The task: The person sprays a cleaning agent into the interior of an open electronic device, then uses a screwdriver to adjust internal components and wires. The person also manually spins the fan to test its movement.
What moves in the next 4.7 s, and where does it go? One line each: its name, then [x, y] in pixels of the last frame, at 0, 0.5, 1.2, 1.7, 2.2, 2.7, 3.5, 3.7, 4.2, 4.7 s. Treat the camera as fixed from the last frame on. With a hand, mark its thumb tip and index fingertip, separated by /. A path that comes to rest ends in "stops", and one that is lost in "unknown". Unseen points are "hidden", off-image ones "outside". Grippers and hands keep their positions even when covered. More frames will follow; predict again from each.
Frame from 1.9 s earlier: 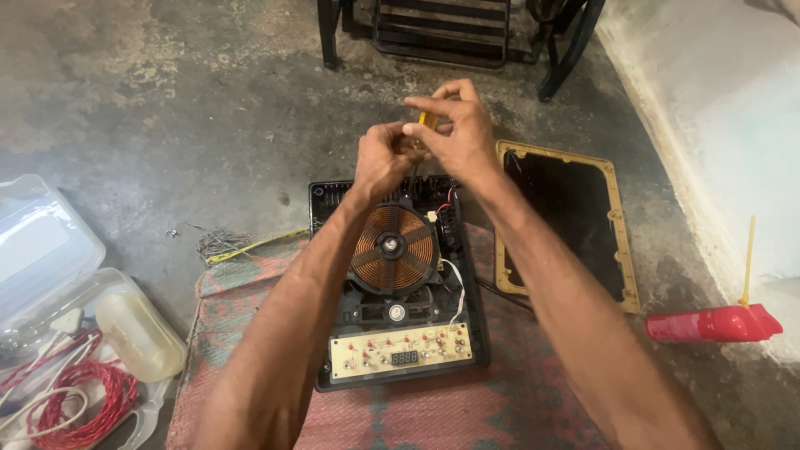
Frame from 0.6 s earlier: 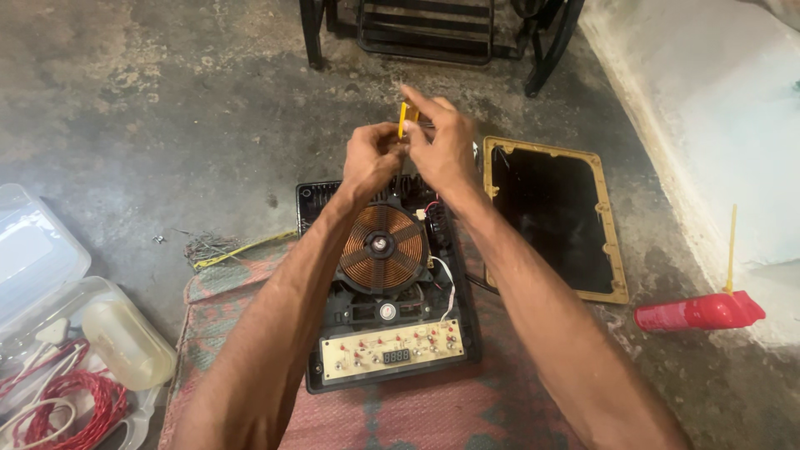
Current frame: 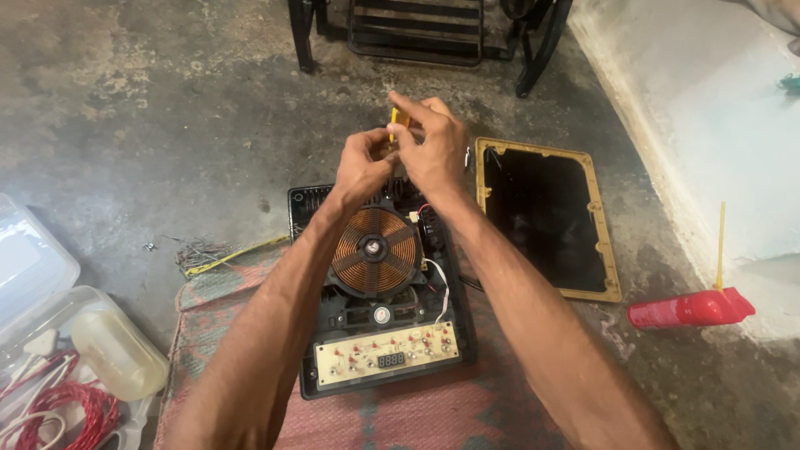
left hand: [396, 154]/[403, 136] [394, 152]/[393, 141] [396, 147]/[394, 137] [401, 154]/[405, 134] [399, 161]/[402, 150] [398, 169]/[396, 164] [397, 191]/[395, 180] [396, 195]/[393, 189] [377, 195]/[390, 186] [381, 207]/[391, 193]
right hand: [393, 127]/[392, 93] [386, 131]/[391, 97] [382, 132]/[388, 90] [407, 126]/[406, 82] [395, 154]/[405, 129] [394, 167]/[399, 148] [404, 171]/[405, 150] [401, 169]/[396, 152] [406, 167]/[404, 159] [413, 163]/[412, 157]

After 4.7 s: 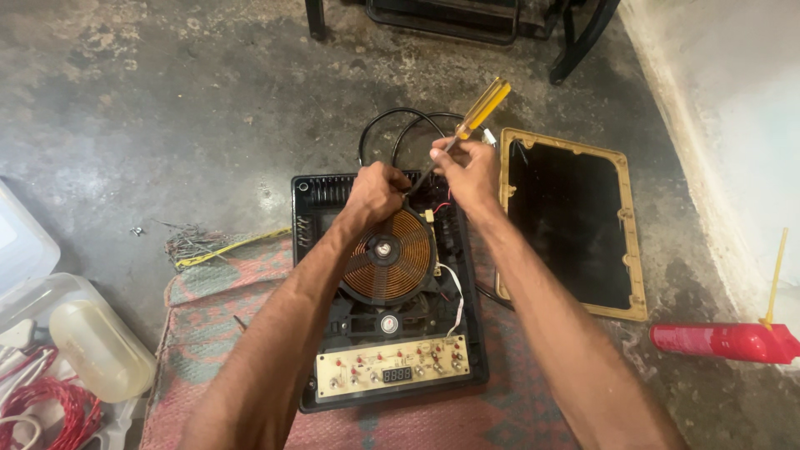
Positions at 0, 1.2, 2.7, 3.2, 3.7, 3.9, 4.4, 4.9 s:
large yellow-handled screwdriver: [461, 132] [334, 165] [238, 180] [219, 199] [211, 210] stops
round copper induction coil: [384, 250] [384, 250] [384, 250] [384, 250] [384, 250] [384, 250] [384, 250] [400, 263]
left hand: [396, 197]/[408, 183] [216, 235]/[211, 216] [153, 231]/[151, 224] [158, 231]/[155, 227] [214, 193]/[210, 181] [304, 200]/[305, 192] [354, 245]/[340, 234] [357, 252]/[338, 246]
right hand: [436, 153]/[435, 147] [304, 175]/[308, 162] [239, 195]/[239, 190] [233, 221]/[238, 211] [309, 190]/[310, 176] [391, 190]/[392, 179] [462, 234]/[458, 224] [446, 235]/[448, 224]

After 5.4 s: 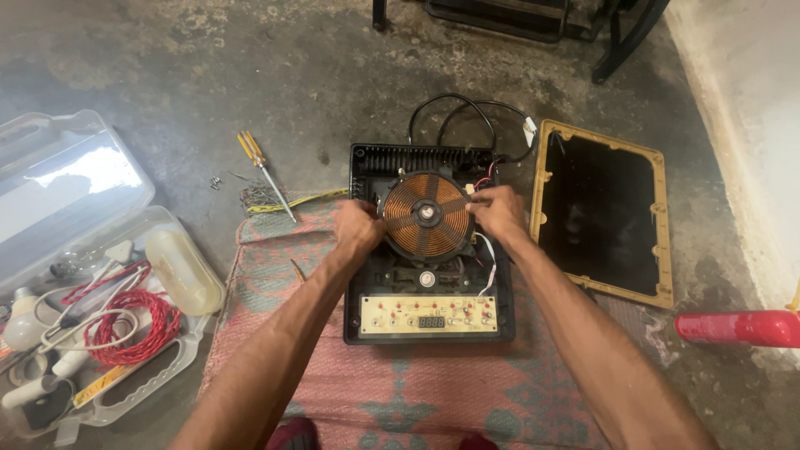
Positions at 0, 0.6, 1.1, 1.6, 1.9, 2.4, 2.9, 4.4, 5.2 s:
round copper induction coil: [426, 214] [428, 213] [431, 211] [430, 194] [428, 185] [426, 185] [431, 201] stops
left hand: [386, 225]/[375, 212] [381, 224]/[373, 212] [381, 224]/[377, 210] [378, 198]/[383, 188] [373, 183]/[382, 187] [373, 195]/[382, 190] [389, 209]/[395, 209] [396, 208]/[402, 205] [396, 208]/[402, 206]
right hand: [469, 206]/[473, 196] [471, 209]/[472, 196] [474, 207]/[472, 194] [482, 193]/[478, 180] [483, 171]/[476, 163] [481, 165]/[474, 158] [488, 190]/[482, 187] [443, 236]/[449, 237] [437, 230]/[454, 240]

